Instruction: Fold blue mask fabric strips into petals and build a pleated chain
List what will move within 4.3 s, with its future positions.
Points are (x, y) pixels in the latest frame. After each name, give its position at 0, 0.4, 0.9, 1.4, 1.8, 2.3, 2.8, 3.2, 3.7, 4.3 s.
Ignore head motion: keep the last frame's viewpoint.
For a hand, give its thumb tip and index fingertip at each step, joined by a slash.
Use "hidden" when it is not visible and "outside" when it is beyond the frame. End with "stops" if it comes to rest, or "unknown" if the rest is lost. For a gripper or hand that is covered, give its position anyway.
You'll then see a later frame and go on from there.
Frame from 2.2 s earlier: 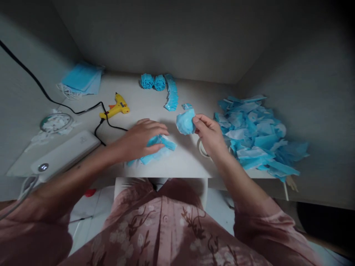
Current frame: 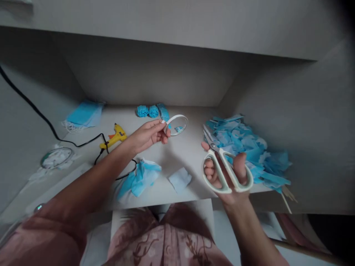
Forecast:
white-handled scissors: (222, 163) (209, 155) (186, 163) (188, 158) (188, 161) (187, 166) (184, 160) (186, 159) (190, 160) (177, 176)
thin white tape roll: (177, 125) (168, 125) (175, 134) (180, 137) (180, 142) (169, 132) (177, 138) (177, 138) (181, 140) (173, 135)
left hand: (167, 122)/(165, 130) (157, 120)/(164, 131) (166, 135)/(172, 141) (170, 148)/(174, 150) (170, 146)/(168, 151) (162, 130)/(162, 143) (169, 140)/(170, 150) (169, 143)/(171, 151) (170, 146)/(172, 151) (169, 138)/(168, 144)
right hand: (239, 150)/(200, 147) (229, 151)/(186, 141) (197, 156)/(168, 163) (197, 152)/(171, 162) (195, 156)/(169, 161) (194, 169)/(169, 164) (191, 153)/(168, 158) (192, 152)/(169, 160) (197, 153)/(178, 165) (173, 187)/(158, 172)

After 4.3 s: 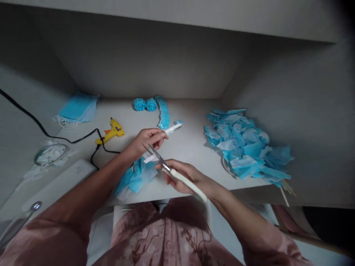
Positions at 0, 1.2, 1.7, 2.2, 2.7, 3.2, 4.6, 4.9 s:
white-handled scissors: (175, 174) (188, 159) (189, 160) (189, 163) (181, 162) (187, 171) (200, 158) (194, 162)
thin white tape roll: (172, 129) (176, 134) (176, 134) (178, 135) (176, 137) (168, 136) (161, 124) (166, 130)
left hand: (167, 133)/(166, 140) (169, 140)/(168, 149) (168, 143)/(166, 150) (171, 142)/(169, 147) (171, 144)/(171, 148) (164, 137)/(163, 153) (161, 133)/(164, 128) (162, 128)/(166, 138)
right hand: (171, 185)/(156, 169) (190, 152)/(170, 155) (191, 154)/(172, 157) (190, 160)/(171, 159) (174, 169)/(163, 160) (186, 178)/(167, 173) (211, 155)/(185, 158) (201, 158)/(180, 165)

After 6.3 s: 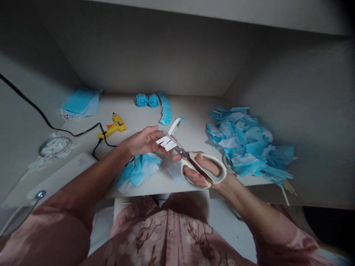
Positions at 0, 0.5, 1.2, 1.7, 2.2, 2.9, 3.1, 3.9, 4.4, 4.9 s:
small blue and white mask fabric square: (176, 172) (176, 172) (176, 172) (176, 172) (176, 172) (176, 172) (176, 172) (176, 172) (177, 172) (165, 140)
white-handled scissors: (194, 161) (193, 179) (226, 192) (265, 203) (249, 168) (200, 155) (205, 173) (187, 146) (180, 148) (180, 148)
thin white tape roll: (175, 127) (178, 134) (176, 130) (192, 119) (194, 133) stops
left hand: (162, 127)/(174, 143) (176, 140)/(177, 144) (185, 140)/(184, 138) (194, 128)/(188, 133) (198, 138)/(195, 139) (191, 164)/(187, 161) (191, 184)/(187, 185) (164, 142)/(167, 139) (173, 152)/(177, 148) (167, 132)/(165, 130)
right hand: (198, 153)/(175, 165) (190, 170)/(172, 172) (198, 179)/(183, 170) (234, 193)/(221, 162) (243, 158)/(226, 150) (205, 145)/(198, 143) (212, 166)/(203, 160) (200, 142)/(198, 143) (181, 163)/(183, 164) (179, 123)/(174, 127)

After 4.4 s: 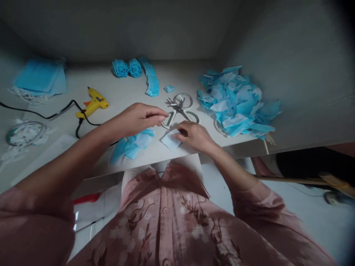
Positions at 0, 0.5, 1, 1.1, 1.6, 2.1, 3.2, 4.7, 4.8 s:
small blue and white mask fabric square: (171, 140) (153, 101) (145, 81) (149, 66) (145, 81) (145, 83) (140, 85) (151, 83) (152, 84)
left hand: (164, 119)/(169, 117) (155, 97)/(152, 97) (140, 96)/(147, 94) (136, 91)/(142, 89) (150, 98)/(147, 105) (145, 95)/(149, 106) (145, 101)/(142, 103) (148, 104)/(149, 106) (147, 104)/(149, 106)
right hand: (175, 132)/(177, 133) (168, 83)/(163, 92) (155, 80)/(157, 96) (156, 75)/(160, 89) (154, 87)/(155, 100) (154, 92)/(157, 102) (160, 82)/(156, 99) (155, 92)/(158, 99) (156, 91)/(158, 98)

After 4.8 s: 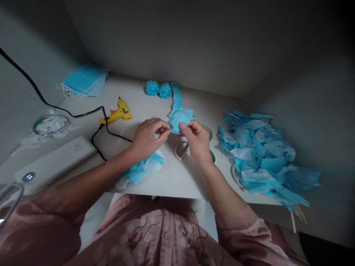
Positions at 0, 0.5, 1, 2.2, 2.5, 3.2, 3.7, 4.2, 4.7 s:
small blue and white mask fabric square: (180, 121) (182, 122) (196, 115) (178, 125) (179, 125) (179, 124) (179, 123) (180, 123) (179, 127)
left hand: (167, 131)/(168, 134) (165, 131)/(166, 133) (159, 123)/(159, 124) (160, 119)/(155, 124) (160, 118)/(157, 121) (163, 119)/(160, 121) (163, 118)/(166, 115) (163, 119)/(161, 117) (163, 119)/(166, 121)
right hand: (180, 123)/(180, 129) (182, 124)/(183, 128) (194, 118)/(194, 122) (181, 126)/(179, 123) (182, 126)/(179, 124) (183, 124)/(180, 125) (184, 123)/(181, 124) (185, 122)/(181, 124) (181, 126)/(179, 118)

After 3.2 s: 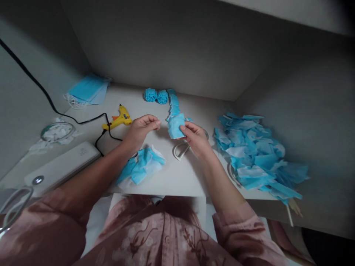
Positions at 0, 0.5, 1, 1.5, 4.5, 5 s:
small blue and white mask fabric square: (176, 126) (177, 126) (177, 126) (177, 130) (174, 144) (173, 143)
left hand: (162, 122)/(159, 124) (162, 122)/(165, 119) (162, 122)/(160, 121) (162, 122)/(165, 124) unknown
right hand: (180, 126)/(178, 127) (181, 125)/(178, 126) (182, 125)/(179, 126) (179, 128)/(176, 121) (188, 119)/(182, 118) (176, 132)/(176, 124)

